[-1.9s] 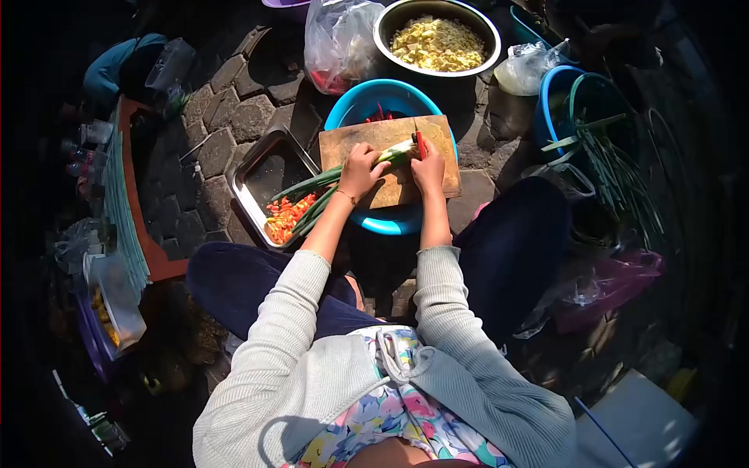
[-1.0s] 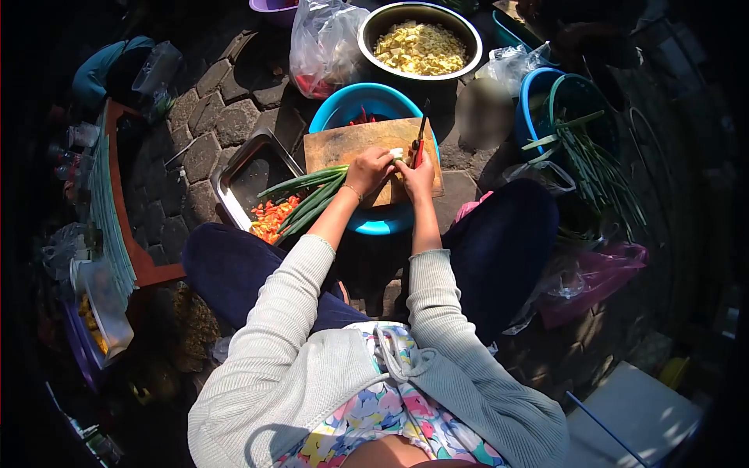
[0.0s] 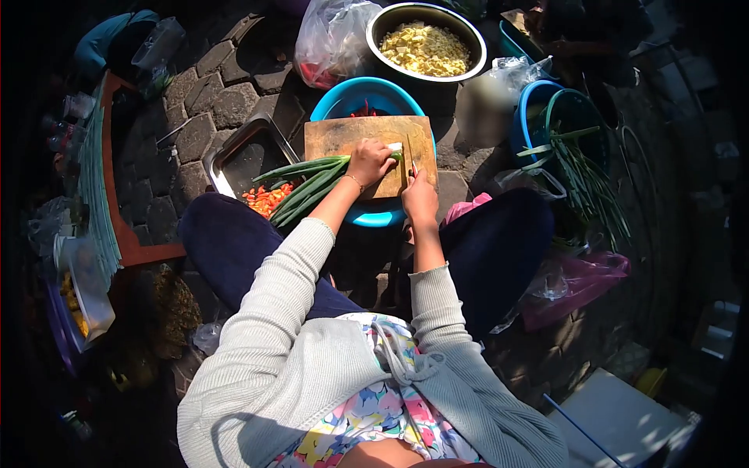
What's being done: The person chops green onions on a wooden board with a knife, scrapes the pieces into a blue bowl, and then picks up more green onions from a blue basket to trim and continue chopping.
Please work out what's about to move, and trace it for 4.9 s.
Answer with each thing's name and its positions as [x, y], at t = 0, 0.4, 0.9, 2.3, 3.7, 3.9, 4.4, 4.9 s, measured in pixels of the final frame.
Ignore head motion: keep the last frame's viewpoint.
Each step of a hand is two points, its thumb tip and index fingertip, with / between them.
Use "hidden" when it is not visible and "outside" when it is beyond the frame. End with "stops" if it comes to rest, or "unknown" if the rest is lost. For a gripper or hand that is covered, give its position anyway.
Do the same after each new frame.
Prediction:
red-handled knife: [413, 165] [412, 175] [406, 174] [406, 184] [395, 168] [401, 187] [397, 175] [399, 188]
right hand: [411, 176]/[417, 177] [408, 188]/[414, 188] [405, 186]/[411, 186] [407, 198]/[413, 198] [395, 185]/[402, 185] [402, 204]/[409, 202] [396, 192]/[403, 190] [399, 206]/[407, 203]

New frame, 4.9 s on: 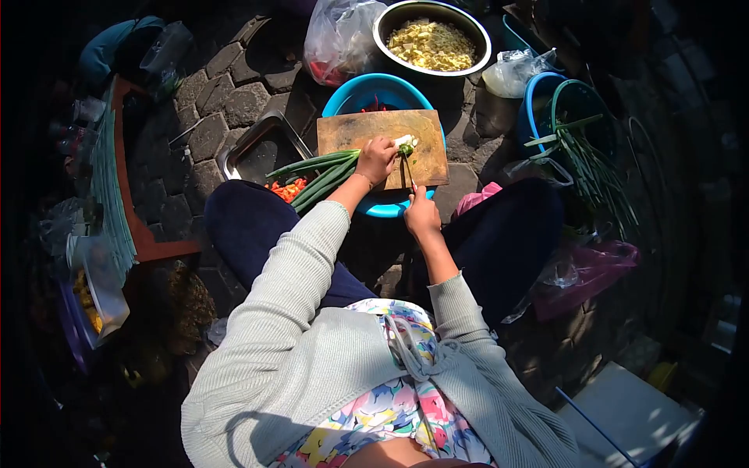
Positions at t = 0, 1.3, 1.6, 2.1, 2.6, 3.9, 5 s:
red-handled knife: [411, 179] [398, 162] [407, 178] [398, 162] [402, 169] [402, 183] [395, 170]
left hand: [395, 155]/[396, 151] [386, 154]/[384, 149] [386, 153]/[384, 149] [385, 154]/[384, 149] [386, 153]/[384, 148] [384, 153]/[383, 148] [380, 151]/[376, 147]
right hand: [411, 196]/[418, 194] [400, 175]/[406, 176] [406, 197]/[414, 196] [398, 177]/[405, 177] [402, 183]/[409, 183] [403, 197]/[409, 195] [394, 183]/[401, 184]

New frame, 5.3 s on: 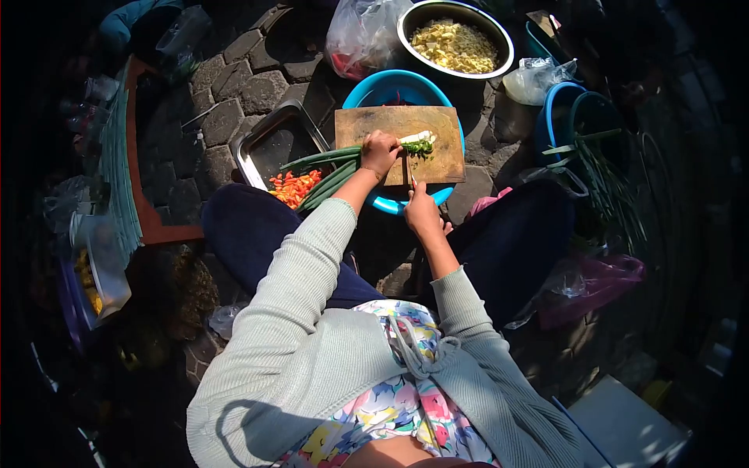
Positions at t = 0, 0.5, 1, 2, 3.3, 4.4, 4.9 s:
red-handled knife: [412, 177] [409, 168] [413, 170] [414, 173] [401, 167] [408, 178] [398, 163]
left hand: [400, 149]/[397, 145] [391, 152]/[394, 144] [391, 152]/[390, 147] [389, 150]/[388, 145] [384, 155]/[389, 144] [386, 155]/[380, 150] [385, 153]/[381, 148]
right hand: [411, 192]/[417, 192] [409, 184]/[415, 183] [413, 186]/[421, 187] [413, 188]/[420, 189] [403, 181]/[409, 182] [409, 195]/[417, 195] [397, 176]/[404, 177]

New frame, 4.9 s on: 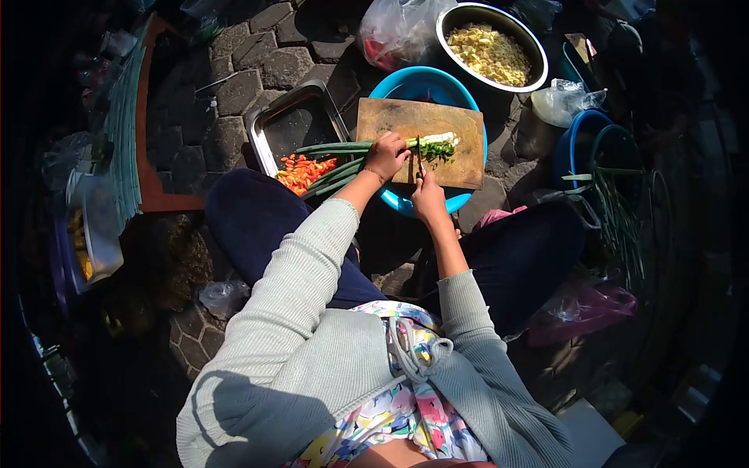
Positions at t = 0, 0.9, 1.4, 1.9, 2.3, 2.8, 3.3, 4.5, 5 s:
red-handled knife: [420, 164] [418, 167] [421, 168] [423, 180] [412, 165] [418, 167] [414, 182] [419, 191] [410, 171]
left hand: [408, 152]/[406, 146] [407, 153]/[406, 148] [406, 157]/[409, 146] [404, 157]/[406, 146] [402, 157]/[401, 147] [399, 157]/[404, 147] [399, 161]/[399, 153] [398, 162]/[402, 150] [395, 167]/[393, 156]
right hand: [418, 177]/[424, 179] [417, 184]/[423, 185] [419, 184]/[425, 185] [420, 196]/[428, 198] [411, 182]/[418, 182] [417, 184]/[424, 185] [413, 200]/[420, 200] [419, 208]/[427, 210] [408, 186]/[415, 187]

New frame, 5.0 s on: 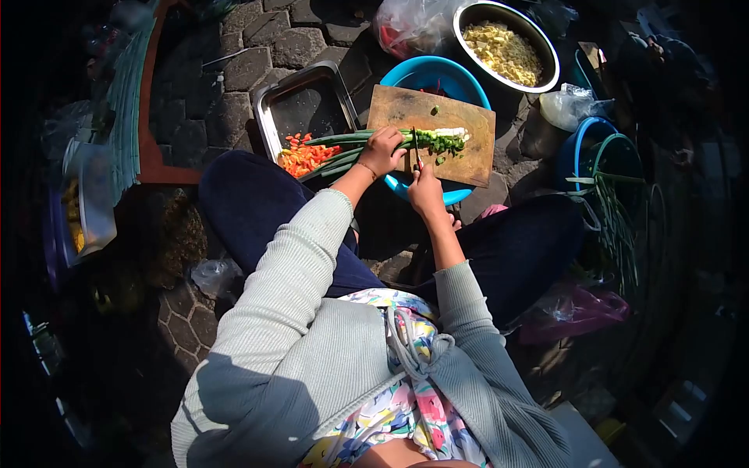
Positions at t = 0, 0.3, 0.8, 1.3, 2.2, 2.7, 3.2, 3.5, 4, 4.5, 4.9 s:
red-handled knife: [418, 157] [419, 179] [418, 165] [424, 179] [414, 177] [423, 170] [435, 162] [439, 160] [438, 181] [432, 162] [429, 162]
bunch of green onions: [351, 146] [351, 148] [352, 149] [350, 148] [348, 150] [351, 147] [366, 147] stops
left hand: [403, 152]/[402, 140] [404, 153]/[403, 143] [404, 152]/[405, 142] [405, 152]/[406, 139] [402, 154]/[398, 143] [402, 151]/[397, 140] [417, 152]/[416, 139] [418, 151]/[415, 139] [417, 153]/[410, 148] [410, 152]/[410, 147] [410, 153]/[410, 143]
right hand: [415, 172]/[421, 173] [417, 197]/[424, 198] [414, 177]/[421, 177] [421, 195]/[429, 198] [412, 195]/[420, 195] [420, 183]/[427, 186] [433, 177]/[437, 181] [438, 177]/[442, 180] [434, 197]/[438, 200] [430, 176]/[436, 178] [424, 178]/[432, 180]

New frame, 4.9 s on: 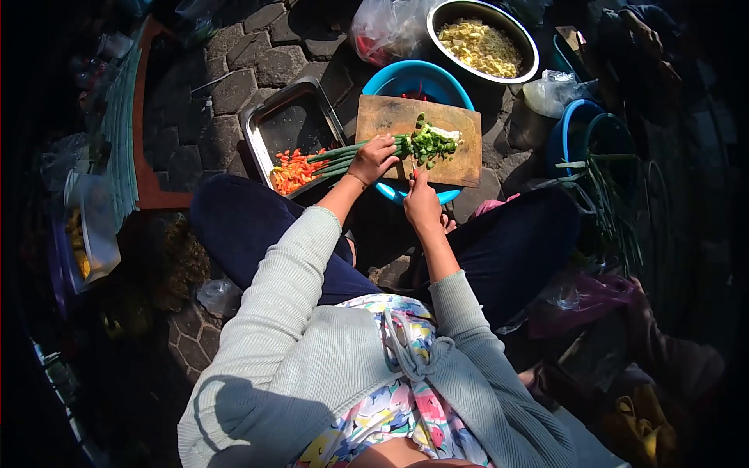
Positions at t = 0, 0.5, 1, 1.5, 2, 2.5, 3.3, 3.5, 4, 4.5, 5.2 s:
red-handled knife: [414, 165] [414, 186] [410, 167] [416, 183] [400, 157] [412, 182] [416, 183] [409, 185] [422, 184] [415, 184] [410, 174]
right hand: [411, 182]/[420, 182] [413, 202]/[422, 203] [409, 185]/[415, 186] [412, 195]/[420, 196] [400, 174]/[407, 175] [411, 199]/[418, 201] [416, 198]/[423, 201] [408, 201]/[416, 204] [420, 198]/[428, 200] [414, 197]/[421, 200] [409, 187]/[417, 189]

